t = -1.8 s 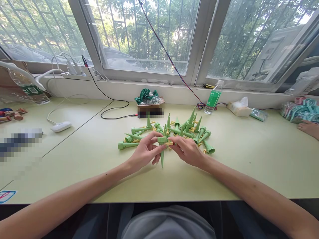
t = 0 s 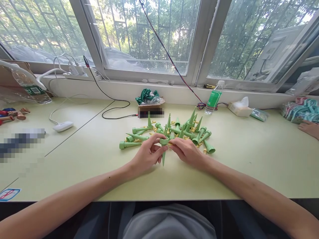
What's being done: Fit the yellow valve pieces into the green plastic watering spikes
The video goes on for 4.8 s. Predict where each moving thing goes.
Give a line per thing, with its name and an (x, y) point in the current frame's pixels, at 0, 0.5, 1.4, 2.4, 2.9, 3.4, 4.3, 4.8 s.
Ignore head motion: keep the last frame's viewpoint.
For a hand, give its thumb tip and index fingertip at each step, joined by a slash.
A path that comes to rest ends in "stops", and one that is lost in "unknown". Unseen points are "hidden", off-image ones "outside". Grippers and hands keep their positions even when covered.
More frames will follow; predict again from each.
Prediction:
right hand: (171, 147)/(169, 147) (171, 147)/(169, 144) (173, 146)/(172, 149) (172, 145)/(170, 141) (172, 146)/(170, 144) (172, 146)/(171, 144) (172, 147)/(175, 151) (171, 147)/(170, 145)

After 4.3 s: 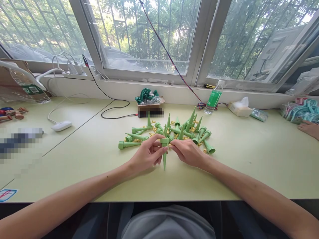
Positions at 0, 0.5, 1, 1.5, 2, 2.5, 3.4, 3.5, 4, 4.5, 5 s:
right hand: (171, 147)/(174, 151) (170, 147)/(169, 145) (172, 147)/(169, 145) (170, 150)/(171, 149) (172, 148)/(175, 153) (171, 147)/(173, 150) (171, 147)/(169, 145) stops

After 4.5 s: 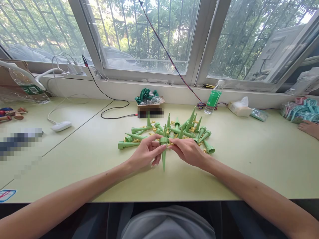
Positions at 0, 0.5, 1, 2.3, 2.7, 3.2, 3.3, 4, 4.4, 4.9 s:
right hand: (170, 147)/(170, 145) (170, 148)/(170, 146) (170, 148)/(171, 146) (170, 149)/(173, 153) (170, 150)/(174, 154) stops

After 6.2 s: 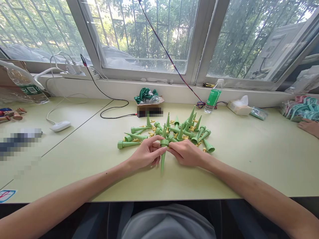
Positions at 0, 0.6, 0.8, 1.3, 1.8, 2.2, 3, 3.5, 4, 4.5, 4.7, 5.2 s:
left hand: (168, 148)/(166, 143) (168, 148)/(166, 143) (168, 149)/(166, 143) (168, 150)/(166, 144) (167, 148)/(167, 143) (165, 141)/(163, 138) (167, 149)/(166, 143) (167, 146)/(165, 142) (167, 144)/(164, 140) (166, 146)/(165, 141) stops
right hand: (168, 150)/(174, 154) (169, 149)/(174, 154) (169, 150)/(174, 154) (170, 149)/(176, 154) (168, 144)/(174, 155) (168, 148)/(167, 143) (171, 144)/(176, 154) (170, 144)/(170, 144) (171, 144)/(169, 144) (171, 146)/(170, 146) (170, 146)/(172, 151) (169, 143)/(176, 152)

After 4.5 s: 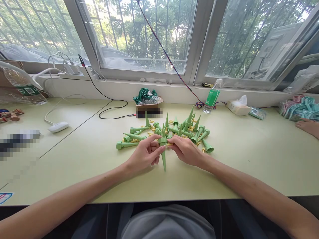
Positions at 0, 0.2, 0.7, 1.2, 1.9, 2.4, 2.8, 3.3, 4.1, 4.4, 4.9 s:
right hand: (170, 146)/(169, 147) (169, 146)/(171, 151) (168, 143)/(175, 153) (167, 149)/(166, 146) (169, 145)/(174, 154) (169, 141)/(174, 156) (168, 141)/(173, 151) (169, 143)/(171, 150) (169, 144)/(172, 151) stops

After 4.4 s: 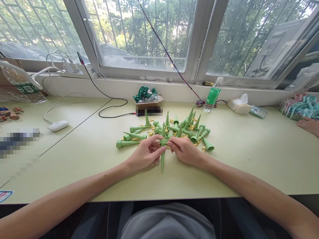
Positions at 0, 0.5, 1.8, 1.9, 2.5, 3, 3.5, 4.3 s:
left hand: (167, 148)/(166, 143) (167, 148)/(166, 143) (168, 145)/(164, 142) (168, 146)/(164, 142) (166, 147)/(165, 142) (166, 148)/(166, 141) (166, 144)/(164, 141) (164, 141)/(164, 137)
right hand: (169, 143)/(172, 150) (168, 143)/(173, 151) (169, 148)/(173, 149) (169, 148)/(173, 150) (168, 147)/(176, 154) (168, 140)/(175, 159) (167, 138)/(176, 156) (167, 141)/(172, 150)

